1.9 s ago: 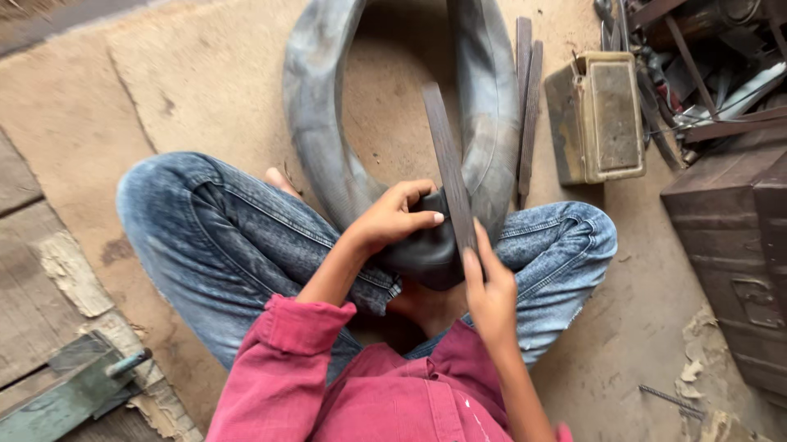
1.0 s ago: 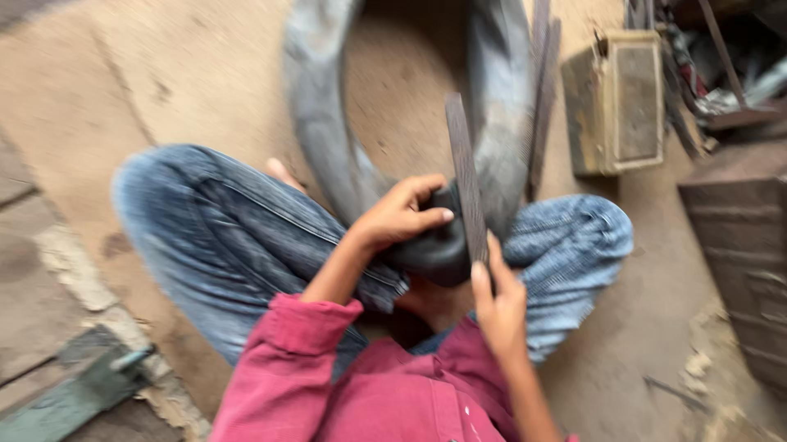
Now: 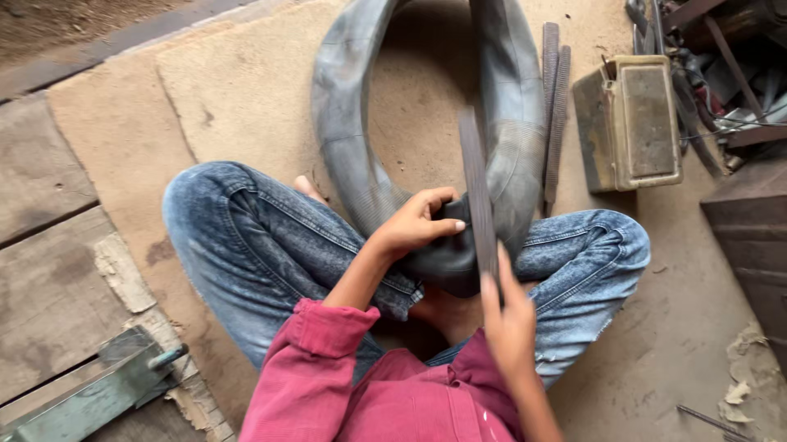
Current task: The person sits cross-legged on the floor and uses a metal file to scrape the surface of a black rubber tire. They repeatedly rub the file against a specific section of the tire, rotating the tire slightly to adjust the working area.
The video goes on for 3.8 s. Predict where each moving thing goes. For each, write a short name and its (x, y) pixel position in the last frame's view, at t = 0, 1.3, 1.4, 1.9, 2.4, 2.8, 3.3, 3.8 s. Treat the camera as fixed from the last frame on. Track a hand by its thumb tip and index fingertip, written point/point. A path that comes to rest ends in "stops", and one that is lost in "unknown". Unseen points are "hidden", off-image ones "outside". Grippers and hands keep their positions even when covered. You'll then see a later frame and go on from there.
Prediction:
long metal rasp file: (478, 199) (476, 225) (485, 273) (490, 223) (482, 135) (464, 203) (467, 259) (482, 274)
right hand: (487, 280)/(500, 248) (486, 307)/(499, 275) (494, 339)/(505, 304) (497, 305)/(510, 277) (488, 214)/(500, 185) (476, 283)/(486, 251) (478, 325)/(490, 293) (489, 361)/(504, 331)

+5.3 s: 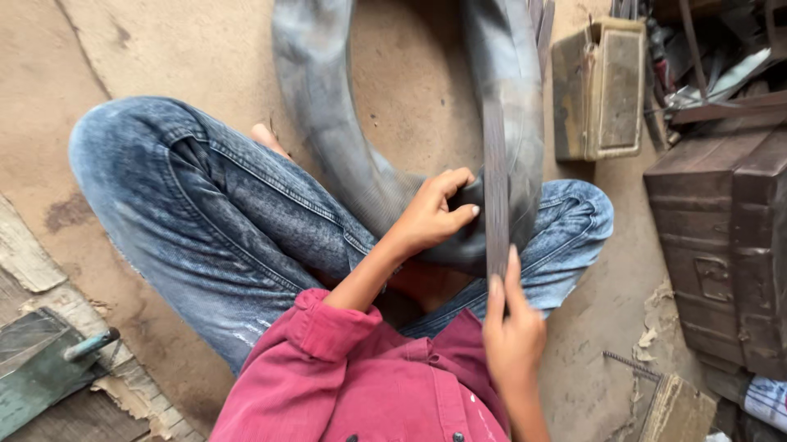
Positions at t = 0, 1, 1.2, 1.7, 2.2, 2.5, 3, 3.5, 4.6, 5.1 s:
long metal rasp file: (496, 194) (478, 222) (485, 183) (486, 230) (488, 154) (475, 168) (493, 231) (505, 180) (481, 201) (484, 234)
left hand: (474, 212)/(467, 195) (467, 208)/(467, 196) (470, 209)/(461, 197) (467, 212)/(462, 202) (466, 215)/(463, 200) (467, 215)/(459, 202) (465, 202)/(459, 205) (468, 202)/(464, 203) (466, 200)/(459, 198) (464, 196)/(457, 194)
right hand: (495, 283)/(513, 251) (484, 297)/(503, 265) (484, 266)/(504, 236) (492, 306)/(507, 274) (496, 252)/(506, 224) (489, 252)/(500, 224) (494, 308)/(510, 278) (498, 266)/(514, 239) (474, 286)/(495, 255) (488, 315)/(504, 282)

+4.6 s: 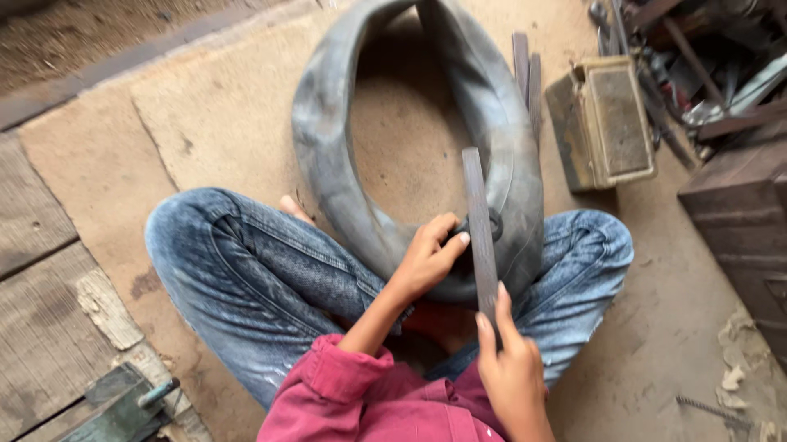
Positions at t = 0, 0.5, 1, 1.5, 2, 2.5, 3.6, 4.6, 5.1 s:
long metal rasp file: (481, 236) (485, 267) (482, 190) (473, 169) (477, 232) (502, 309) (474, 210) (476, 180) (482, 220)
left hand: (467, 237)/(461, 235) (464, 233)/(459, 231) (463, 224)/(461, 217) (465, 226)/(466, 223) (466, 230)/(469, 228) (464, 221)/(469, 225) (456, 224)/(457, 230) (462, 222)/(461, 226) (460, 222)/(464, 222)
right hand: (482, 320)/(501, 287) (497, 348)/(510, 313) (499, 273)/(507, 244) (480, 238)/(495, 206) (476, 317)/(495, 279) (506, 405)/(509, 363) (508, 298)/(511, 263) (498, 261)/(510, 234) (503, 299)/(510, 268)

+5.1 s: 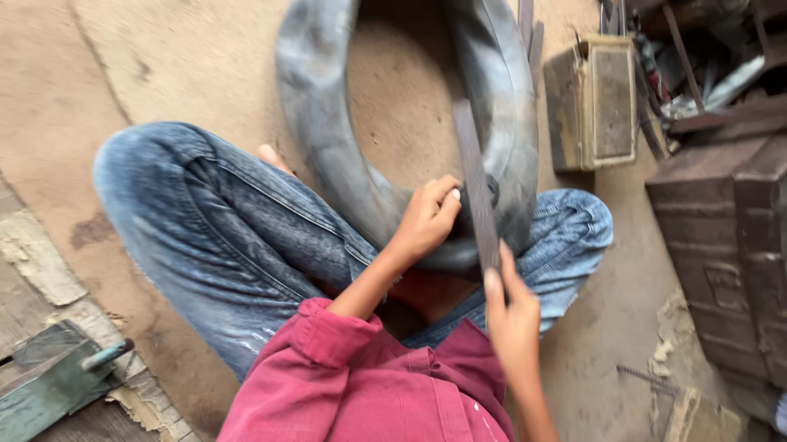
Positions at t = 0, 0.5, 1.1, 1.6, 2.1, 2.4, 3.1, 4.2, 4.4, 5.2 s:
long metal rasp file: (477, 190) (506, 246) (489, 241) (468, 166) (457, 126) (477, 236) (476, 235) (465, 145) (478, 227) (477, 188)
left hand: (455, 190)/(458, 191) (469, 208)/(463, 192) (457, 204)/(457, 191) (453, 199)/(454, 184) (455, 195)/(456, 181) (451, 198)/(449, 186) stops
right hand: (491, 271)/(499, 241) (519, 321)/(530, 291) (505, 327)/(512, 293) (493, 236)/(494, 206) (475, 198)/(484, 171) (494, 310)/(503, 280) (498, 320)/(503, 289) (486, 226)/(497, 194) (494, 309)/(508, 277) (494, 269)/(503, 235)

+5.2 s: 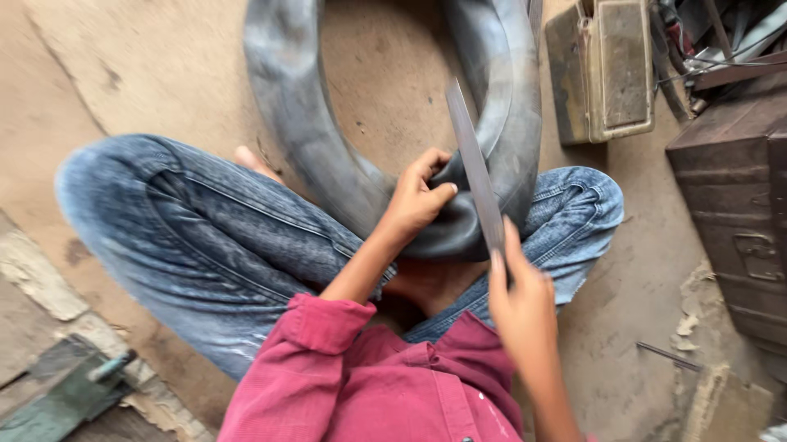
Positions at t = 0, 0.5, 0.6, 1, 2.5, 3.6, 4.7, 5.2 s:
gray-black rubber inner tube: (510, 117) (507, 111) (510, 108) (511, 115) (509, 109) (524, 107) (517, 117) (518, 114)
long metal rasp file: (476, 172) (484, 191) (493, 204) (454, 120) (465, 179) (464, 71) (466, 174) (457, 97)
left hand: (453, 188)/(459, 167) (458, 185)/(460, 158) (453, 189)/(460, 162) (455, 187)/(460, 167) (455, 189)/(458, 170) (464, 194)/(460, 183) (461, 190)/(467, 167) (462, 184)/(467, 160)
right hand: (498, 258)/(506, 221) (509, 282)/(515, 248) (511, 292)/(519, 257) (488, 197)/(488, 164) (499, 270)/(506, 240) (501, 140)/(505, 121) (488, 266)/(499, 233) (485, 170)/(497, 142)

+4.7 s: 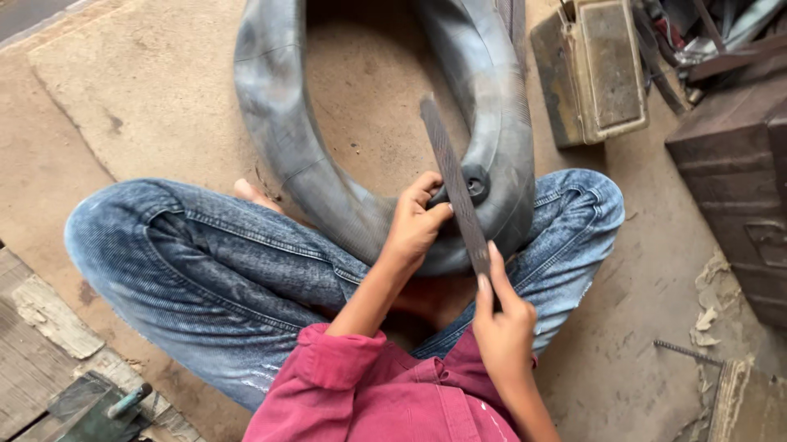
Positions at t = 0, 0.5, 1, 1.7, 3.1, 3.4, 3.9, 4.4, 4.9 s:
gray-black rubber inner tube: (502, 133) (503, 129) (500, 132) (477, 147) (467, 142) (481, 138) (473, 138) (473, 130) (468, 131)
long metal rasp file: (456, 190) (441, 118) (637, 216) (536, 213) (492, 210) (455, 219) (454, 236) (432, 174) (413, 139)
left hand: (453, 206)/(458, 183) (453, 200)/(457, 176) (450, 159)/(434, 180) (414, 205)/(407, 192) (411, 223)/(416, 183) (415, 215)/(419, 195) (415, 210)/(416, 186) stops
right hand: (484, 279)/(493, 246) (474, 187)/(484, 158) (593, 308)/(563, 312) (549, 293)/(533, 302) (509, 306)/(480, 308) (467, 302)/(453, 306) (484, 325)/(462, 325) (473, 259)/(464, 283) (456, 222)/(465, 242)

